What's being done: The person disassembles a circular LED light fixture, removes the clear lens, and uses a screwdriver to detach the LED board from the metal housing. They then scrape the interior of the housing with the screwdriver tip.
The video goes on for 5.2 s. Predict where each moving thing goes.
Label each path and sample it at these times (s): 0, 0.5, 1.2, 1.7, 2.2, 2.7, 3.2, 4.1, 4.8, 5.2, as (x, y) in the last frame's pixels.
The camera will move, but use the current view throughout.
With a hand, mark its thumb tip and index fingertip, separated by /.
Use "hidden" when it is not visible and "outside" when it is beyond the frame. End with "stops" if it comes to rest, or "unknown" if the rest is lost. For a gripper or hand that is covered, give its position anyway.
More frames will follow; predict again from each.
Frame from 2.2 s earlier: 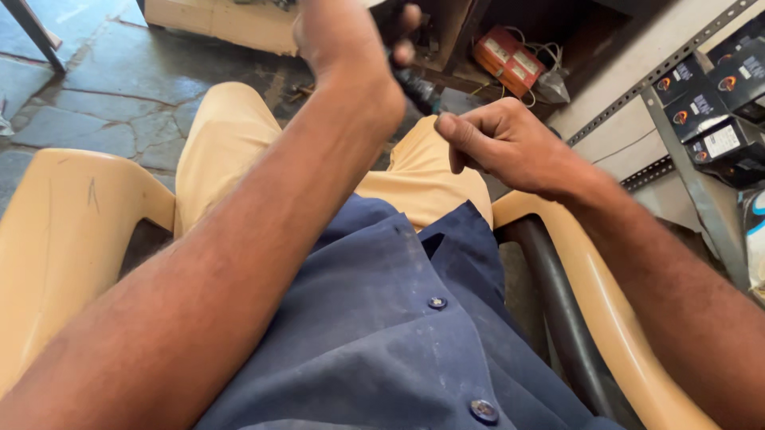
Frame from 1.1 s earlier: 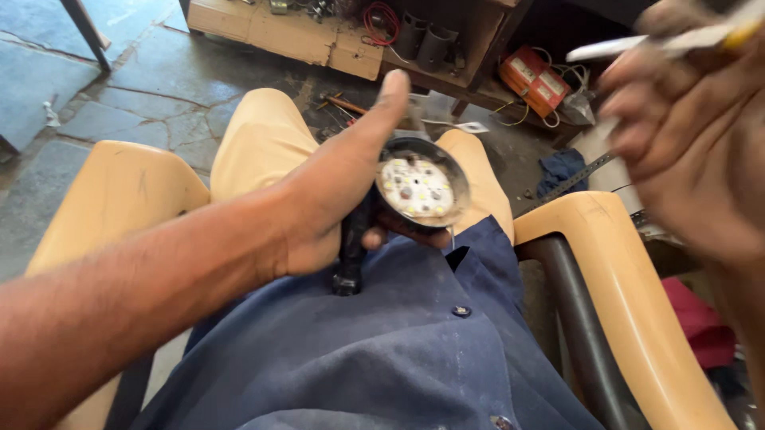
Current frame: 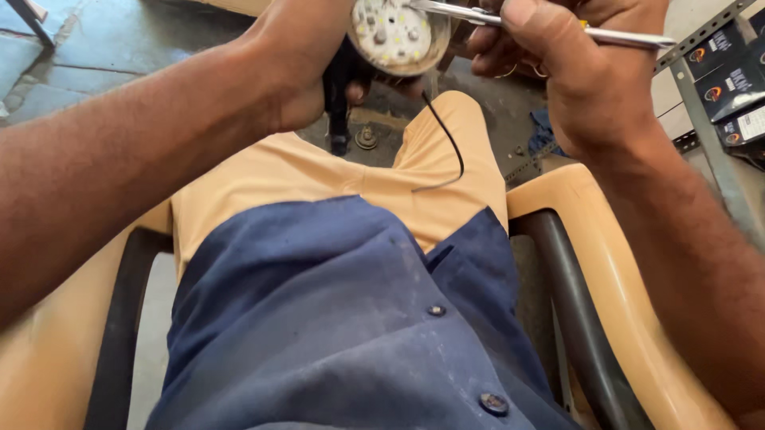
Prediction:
round black metal lamp housing with bracket: (399, 31) (408, 71) (396, 38) outside outside outside outside outside outside outside
round white LED board with black wire: (392, 30) (402, 72) (390, 39) outside outside outside outside outside outside outside
screwdriver shaft with yellow sleeve: (556, 29) (542, 46) (507, 27) outside outside outside outside outside outside outside
black screwdriver handle: (338, 119) (342, 118) (345, 78) (340, 31) outside outside outside outside outside outside
left hand: outside/(421, 27) outside/(428, 64) outside/(409, 36) outside outside outside outside outside outside outside
right hand: (518, 22)/(498, 29) (502, 48)/(488, 51) (473, 26)/(453, 36) outside/(451, 2) outside outside outside outside outside outside

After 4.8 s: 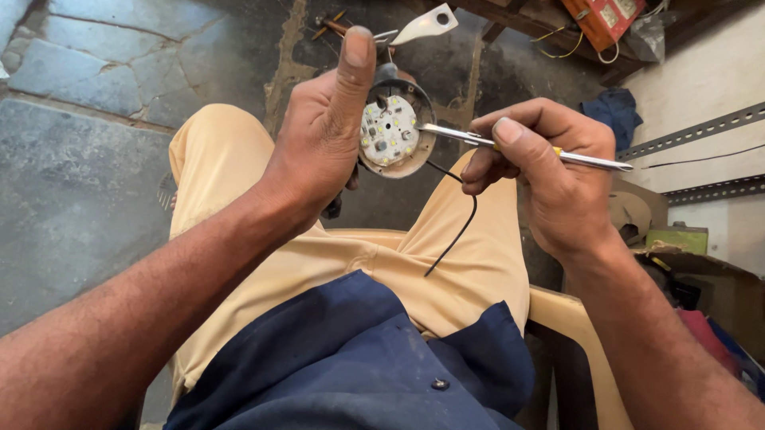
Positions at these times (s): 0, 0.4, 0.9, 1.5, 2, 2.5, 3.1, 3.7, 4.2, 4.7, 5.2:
round black metal lamp housing with bracket: (394, 129) (396, 139) (417, 177) (417, 204) (405, 181) (424, 189) (440, 188) (451, 179) (445, 183) (458, 173) (463, 167)
round white LED board with black wire: (388, 130) (390, 140) (411, 180) (411, 179) (408, 183) (431, 183) hidden hidden hidden hidden hidden
screwdriver shaft with yellow sleeve: (532, 149) (536, 141) (498, 155) (504, 166) (564, 152) (480, 193) (481, 187) (496, 182) (490, 182) (505, 172) (514, 165)
black screwdriver handle: (332, 208) (331, 213) (344, 237) (344, 249) (326, 242) hidden hidden (331, 231) hidden hidden hidden
left hand: (353, 43)/(396, 116) (367, 42)/(394, 129) (398, 88)/(421, 167) (420, 123)/(428, 199) (407, 105)/(406, 170) (422, 130)/(431, 165) (445, 151)/(441, 181) (431, 154)/(433, 155) (416, 163)/(409, 146) (419, 160)/(429, 158) (434, 157)/(418, 155)
right hand: (509, 128)/(483, 131) (509, 125)/(488, 119) (508, 123)/(471, 141) (506, 138)/(470, 164) (592, 85)/(521, 149) (430, 178)/(437, 150) (449, 166)/(451, 153) (458, 154)/(459, 146) (452, 160)/(451, 150) (465, 146)/(464, 139) (478, 136)/(471, 130)

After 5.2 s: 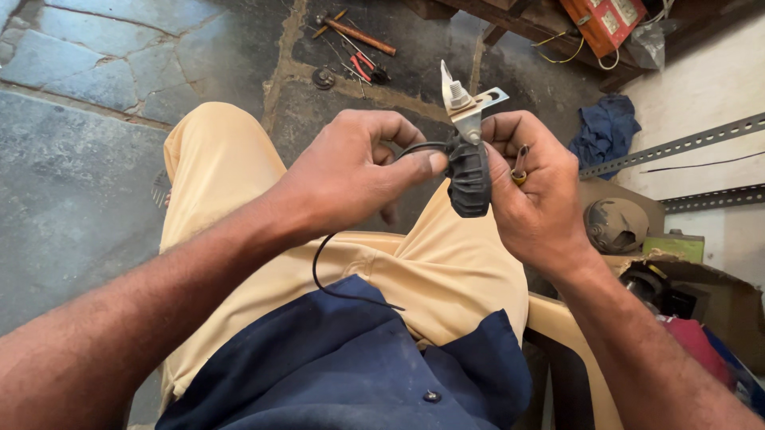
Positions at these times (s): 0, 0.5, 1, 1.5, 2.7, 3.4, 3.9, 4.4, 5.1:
round black metal lamp housing with bracket: (467, 174) (456, 192) (441, 191) (442, 172) (426, 85) (363, 50) (403, 68) (469, 110) (467, 110)
round white LED board with black wire: hidden hidden hidden (449, 174) (425, 87) (360, 46) (402, 63) (468, 113) (468, 106)
screwdriver shaft with yellow sleeve: (519, 174) (502, 184) (489, 192) (512, 179) (439, 197) (478, 146) (506, 172) (517, 176) (525, 167)
black screwdriver handle: hidden (332, 240) (335, 236) (338, 233) (330, 224) stops
left hand: (439, 164)/(423, 161) (455, 165)/(433, 98) (464, 186)/(458, 145) (437, 167)/(447, 122) (381, 74)/(398, 73) (303, 23)/(330, 40) (354, 25)/(364, 44) (430, 111)/(428, 88) (396, 54)/(423, 103)
right hand: (483, 144)/(477, 138) (467, 160)/(462, 150) (453, 172)/(442, 159) (465, 148)/(470, 145) (422, 191)/(404, 206) (501, 116)/(480, 124) (550, 111)/(513, 146) (511, 112)/(486, 148) (534, 102)/(498, 144)

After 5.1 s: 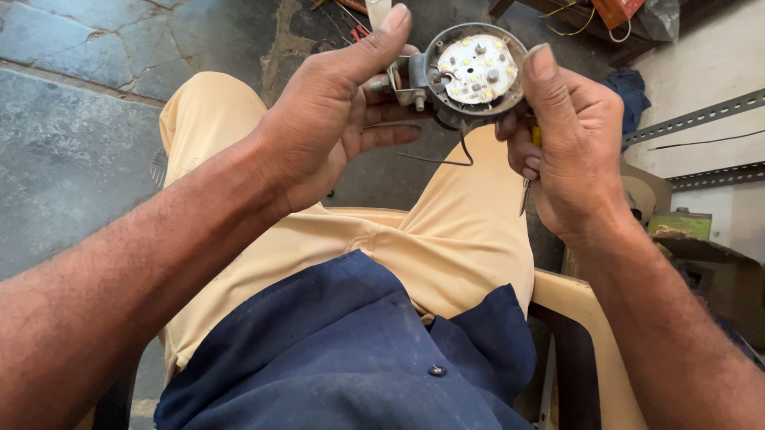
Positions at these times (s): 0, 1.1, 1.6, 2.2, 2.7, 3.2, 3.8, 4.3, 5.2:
round black metal lamp housing with bracket: (476, 72) (412, 30) (414, 27) (427, 31) (422, 31) (418, 30) (422, 27) (433, 42) (409, 79)
round white LED board with black wire: (477, 68) (407, 25) (411, 22) (399, 46) (400, 44) (406, 32) (419, 22) (428, 48) (410, 86)
screwdriver shaft with yellow sleeve: (535, 136) (558, 43) (556, 39) (529, 59) (533, 55) (558, 33) (526, 45) (545, 67) (519, 139)
left hand: (400, 4)/(428, 64) (384, 56)/(382, 45) (390, 59)/(392, 42) (383, 72)/(373, 47) (385, 71)/(379, 49) (382, 69)/(361, 49) (392, 56)/(388, 42) (404, 81)/(389, 61) (382, 70)/(388, 64)
right hand: (548, 63)/(506, 112) (654, 68)/(578, 65) (627, 68)/(572, 47) (625, 52)/(552, 58) (631, 50)/(557, 63) (657, 65)/(579, 56) (569, 79)/(544, 44) (607, 82)/(574, 61) (469, 125)/(465, 109)

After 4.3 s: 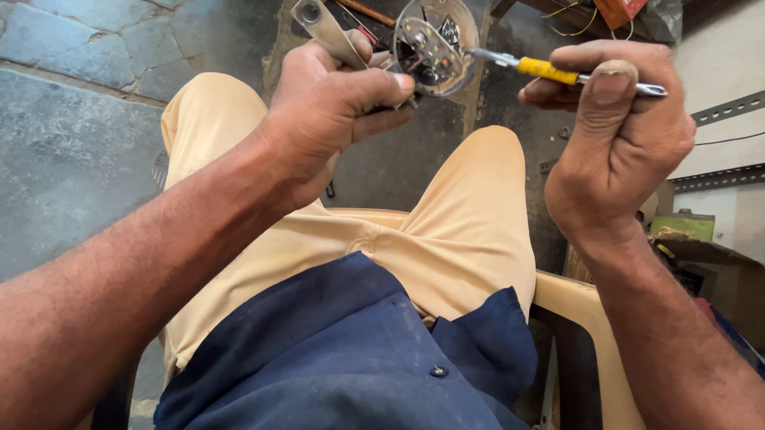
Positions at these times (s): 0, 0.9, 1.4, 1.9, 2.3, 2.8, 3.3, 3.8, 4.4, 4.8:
round black metal lamp housing with bracket: (435, 45) (411, 82) (418, 61) (428, 58) (453, 94) (461, 116) (454, 127) (451, 132) (392, 91) (360, 83)
round white LED board with black wire: (430, 51) (412, 89) (420, 76) (428, 62) (456, 99) (459, 114) hidden hidden (510, 112) (574, 89)
screwdriver shaft with yellow sleeve: (547, 70) (521, 142) (525, 140) (568, 135) (503, 173) (479, 181) (489, 173) (482, 180) (547, 116) (611, 95)
left hand: (406, 84)/(391, 64) (384, 73)/(390, 67) (386, 69)/(407, 51) (390, 72)/(415, 51) (432, 117)/(454, 95) (447, 141)/(463, 122) (472, 188)/(446, 80) (474, 170)/(425, 100) (417, 96)/(375, 37) (366, 77)/(338, 31)
right hand: (610, 86)/(576, 65) (471, 129)/(467, 112) (480, 115)/(480, 100) (531, 81)/(517, 44) (451, 135)/(457, 106) (452, 152)/(446, 116) (478, 152)/(468, 116) (473, 156)/(466, 121) (527, 86)/(533, 93) (595, 60)/(600, 71)

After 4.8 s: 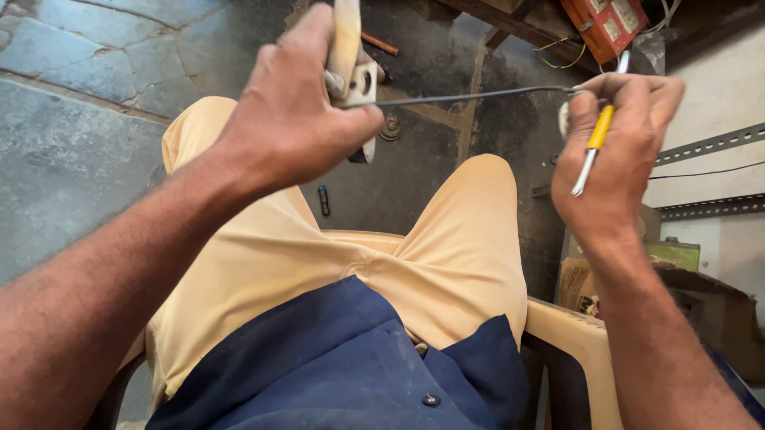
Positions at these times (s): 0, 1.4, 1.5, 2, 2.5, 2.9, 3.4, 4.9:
round black metal lamp housing with bracket: (361, 110) (409, 181) (405, 182) (381, 145) (402, 98) (405, 107) (421, 142) (440, 100)
round white LED board with black wire: (565, 119) (421, 220) (414, 216) (436, 208) (474, 152) (431, 167) (409, 208) (375, 203)
screwdriver shaft with yellow sleeve: (600, 127) (473, 198) (471, 203) (519, 184) (603, 139) (578, 144) (527, 149) (490, 170)
left hand: (367, 106)/(341, 62) (421, 198)/(396, 160) (414, 200)/(390, 159) (391, 162)/(382, 129) (376, 40)/(374, 65) (347, 30)/(380, 111) (411, 124)/(394, 124) (381, 72)/(409, 88)
right hand: (585, 93)/(590, 103) (418, 191)/(427, 160) (424, 189)/(427, 163) (482, 155)/(484, 149) (566, 101)/(564, 105) (542, 106)/(539, 107) (495, 122)/(483, 124) (448, 150)/(433, 152)

